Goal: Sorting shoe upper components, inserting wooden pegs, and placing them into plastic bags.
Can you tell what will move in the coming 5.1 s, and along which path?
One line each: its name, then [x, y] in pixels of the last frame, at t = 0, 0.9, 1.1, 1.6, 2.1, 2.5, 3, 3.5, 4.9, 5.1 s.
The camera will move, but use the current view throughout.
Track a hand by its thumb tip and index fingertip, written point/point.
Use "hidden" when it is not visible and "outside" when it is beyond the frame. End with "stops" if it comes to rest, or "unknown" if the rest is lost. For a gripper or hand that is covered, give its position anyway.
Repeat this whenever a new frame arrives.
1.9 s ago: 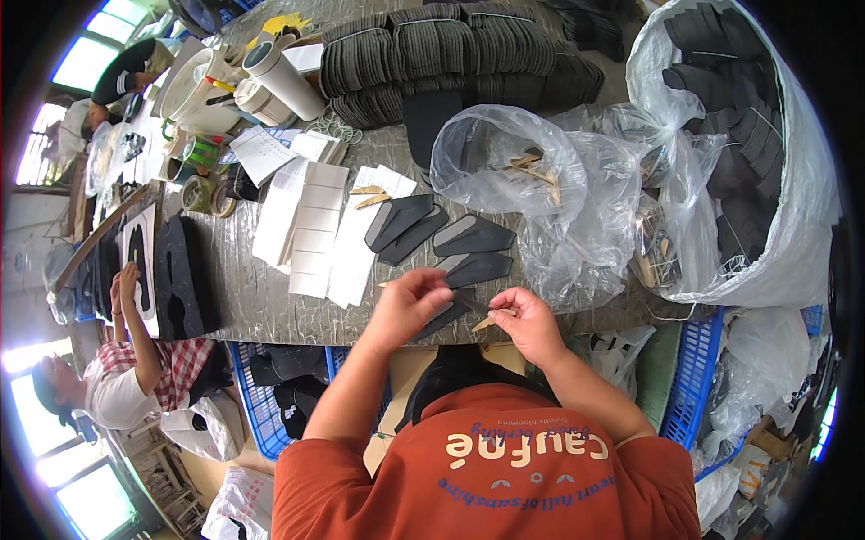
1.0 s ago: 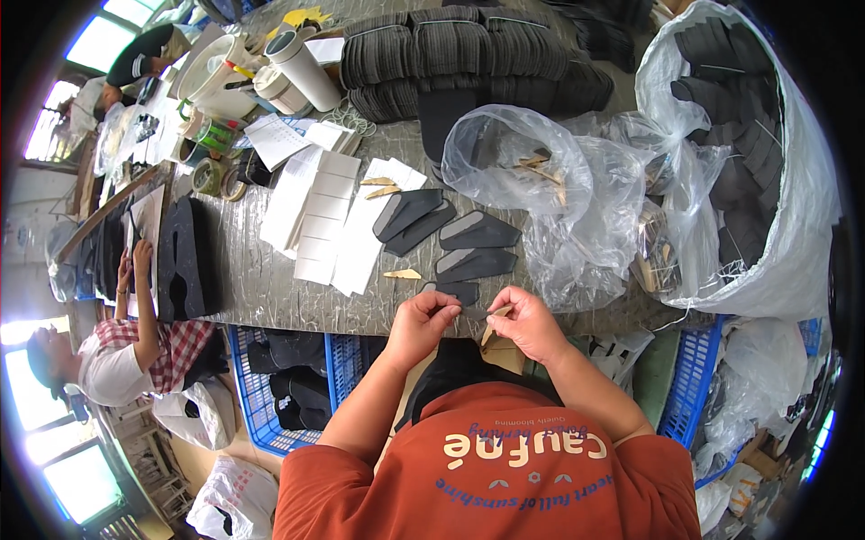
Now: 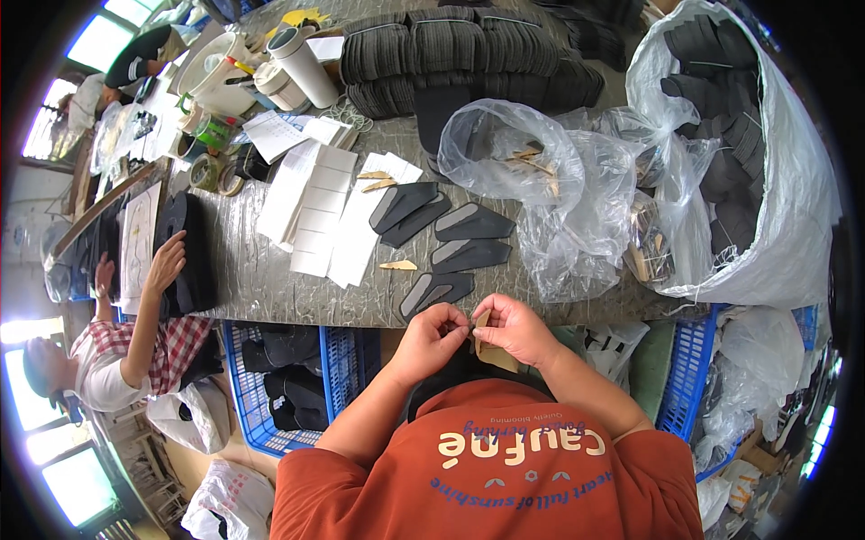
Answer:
small dark pointed strip: hidden [474, 323] [474, 321] [473, 323] [471, 325] [456, 326] [436, 327] [415, 328] [353, 261] [353, 261]
small tan pointed piece: [480, 328] [482, 332] [480, 331] [485, 332] hidden hidden hidden [523, 330] hidden hidden
left hand: [464, 334]/[462, 330] [466, 333]/[467, 320] [466, 327]/[466, 314] [467, 338]/[467, 330] [460, 322]/[459, 321] [443, 311]/[442, 310] [467, 335]/[466, 333] [413, 320]/[412, 314] [381, 290]/[379, 288] [433, 328]/[435, 325]
right hand: [474, 334]/[475, 320] [491, 323]/[493, 317] [491, 321]/[494, 316] [483, 330]/[486, 318] [493, 336]/[500, 330] [513, 314]/[517, 305] [485, 321]/[488, 323] [504, 304]/[509, 304] [467, 317]/[475, 319] [454, 317]/[465, 317]

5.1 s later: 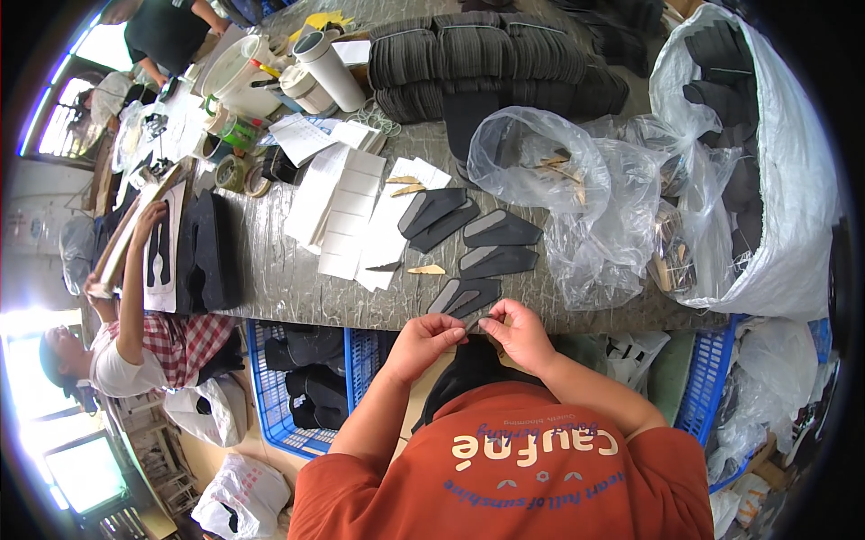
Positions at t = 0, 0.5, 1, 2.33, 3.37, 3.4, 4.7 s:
small dark pointed strip: [385, 267] [385, 267] [385, 267] [385, 267] [385, 267] [385, 267] [363, 256]
small dark pointed strip: [473, 324] [465, 331] [384, 253] [383, 248] [384, 272] stops
left hand: [459, 333]/[460, 329] [444, 334]/[445, 327] [368, 268]/[365, 264] [366, 259]/[368, 256] [354, 270]/[361, 268] stops
right hand: [480, 322]/[491, 322] [479, 334]/[487, 328] [499, 323]/[504, 321] [504, 320]/[508, 320] [502, 324]/[505, 323] [502, 321]/[504, 318] [493, 298]/[488, 291]

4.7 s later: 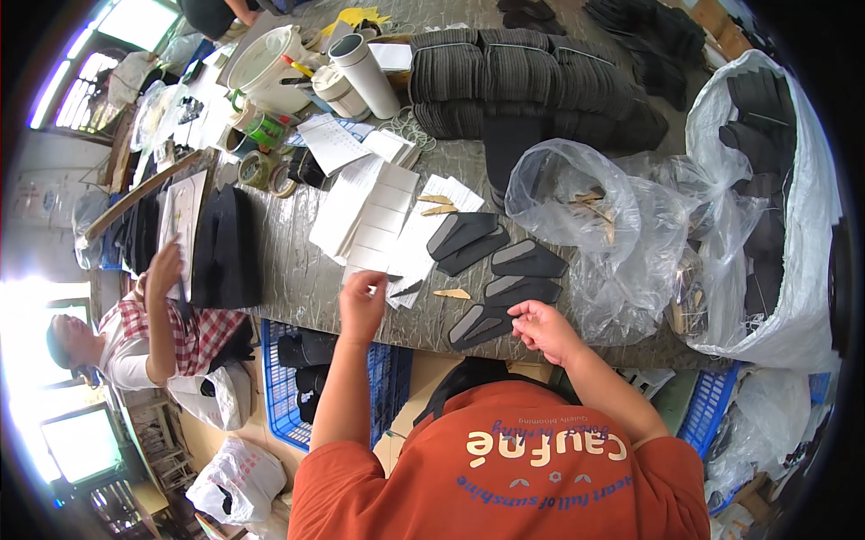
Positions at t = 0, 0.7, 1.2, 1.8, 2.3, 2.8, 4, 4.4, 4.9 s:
clear plastic bag of small tan pieces: [578, 201] [578, 201] [578, 201] [578, 201] [579, 216] [606, 225] [659, 330] [668, 343] [665, 345]
small tan pointed piece: [453, 293] [473, 281] hidden hidden hidden hidden hidden hidden hidden
small tan pointed piece: hidden hidden [586, 286] [588, 255] hidden hidden hidden hidden hidden
left hand: [382, 283]/[382, 278] [458, 290]/[464, 287] [538, 198]/[544, 190] [548, 287]/[552, 283] [505, 224]/[497, 200] [532, 189]/[532, 199] [578, 349]/[580, 345] [585, 356]/[589, 354] [581, 355]/[581, 354]
right hand: [513, 325]/[509, 317] [542, 313]/[537, 303] [584, 291]/[591, 261] [587, 254]/[589, 230] [605, 238]/[618, 210] [621, 241]/[619, 227] [689, 369]/[706, 378] [701, 382]/[720, 385] [701, 382]/[717, 385]

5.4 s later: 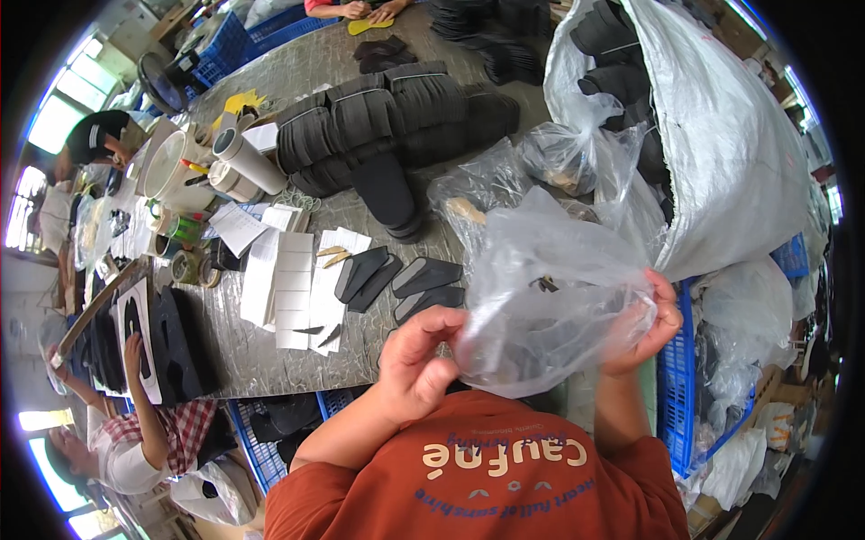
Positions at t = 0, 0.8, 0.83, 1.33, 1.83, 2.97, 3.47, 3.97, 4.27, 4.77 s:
clear plastic bag of small tan pieces: [547, 297] [556, 249] [563, 257] [509, 289] [486, 282] [521, 319] [542, 317] [504, 375] [530, 381] [558, 364]
crinkled transparent plastic bag: [476, 192] [476, 192] [476, 192] [476, 192] [476, 192] [476, 192] [476, 192] [476, 192] [476, 192] [507, 230]
left hand: [463, 368]/[463, 315] [552, 208]/[559, 188] [568, 217]/[567, 192] [527, 361]/[536, 338] [523, 429]/[540, 393] [530, 396]/[535, 376] [562, 385]/[538, 288] [503, 349]/[509, 306] [524, 371]/[541, 360] [510, 285]/[498, 257]
right hand: [638, 308]/[652, 308] [580, 320]/[558, 224] [561, 313]/[552, 228] [541, 319]/[539, 273] [510, 361]/[500, 343] [578, 309]/[555, 308] [554, 320]/[554, 305] [528, 359]/[529, 344] [552, 352]/[547, 344] [572, 340]/[559, 316]

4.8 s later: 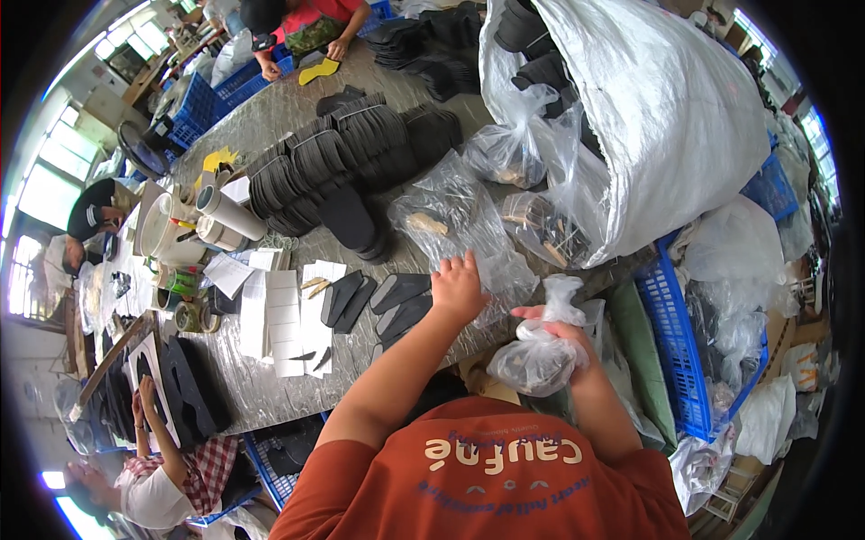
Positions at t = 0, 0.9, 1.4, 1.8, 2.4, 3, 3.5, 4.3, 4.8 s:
clear plastic bag of small tan pieces: [541, 351] [495, 219] hidden hidden hidden hidden hidden hidden hidden
crinkled transparent plastic bag: [459, 232] [485, 221] [485, 246] [472, 242] stops
pair of dark shoe upper pieces: [347, 300] [347, 300] [347, 300] [347, 300] [357, 295] [292, 306] [293, 358] [358, 459] outside
pair of dark shoe upper pieces: [400, 302] [400, 302] [400, 302] [398, 305] [412, 317] [423, 253] [377, 311] [369, 427] [374, 521]
left hand: [482, 285]/[466, 261] [501, 315]/[506, 286] [379, 355]/[365, 349] [397, 363]/[372, 349] [356, 313]/[343, 317] [313, 325]/[309, 318] [305, 381]/[297, 369] [376, 454]/[362, 438] [399, 528]/[396, 519]
right hand: [547, 324]/[531, 304] [520, 217]/[508, 215] [512, 318]/[500, 299] [411, 309]/[407, 277] [437, 328]/[425, 294] [432, 269]/[428, 253] [392, 302]/[385, 302] [397, 442]/[360, 428] [387, 525]/[375, 526]

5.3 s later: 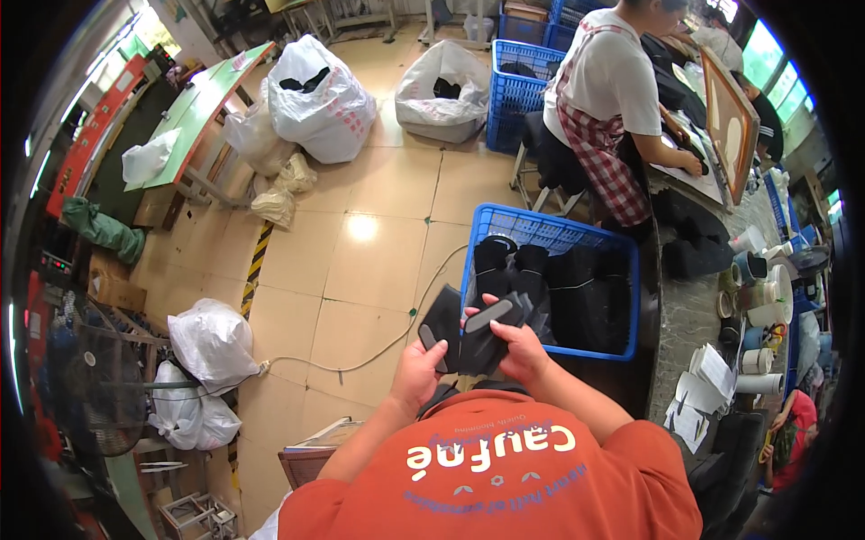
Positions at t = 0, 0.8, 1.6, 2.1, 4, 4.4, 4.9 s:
pair of dark shoe upper pieces: [446, 331] [377, 212] [369, 94] [340, 52] [513, 0] [564, 3] [605, 17]
pair of dark shoe upper pieces: [496, 324] [415, 213] [393, 93] [355, 56] [516, 4] [571, 10] [613, 28]
left hand: [445, 343]/[452, 333] [370, 223]/[379, 216] [363, 105]/[368, 106] [334, 64]/[338, 64] [509, 0]/[512, 6] [556, 6]/[555, 9] [598, 15]/[600, 19]
right hand: [491, 327]/[483, 299] [394, 216]/[394, 202] [374, 90]/[379, 88] [344, 56]/[342, 56] outside/[527, 5] [563, 3]/[575, 9] [610, 22]/[620, 30]

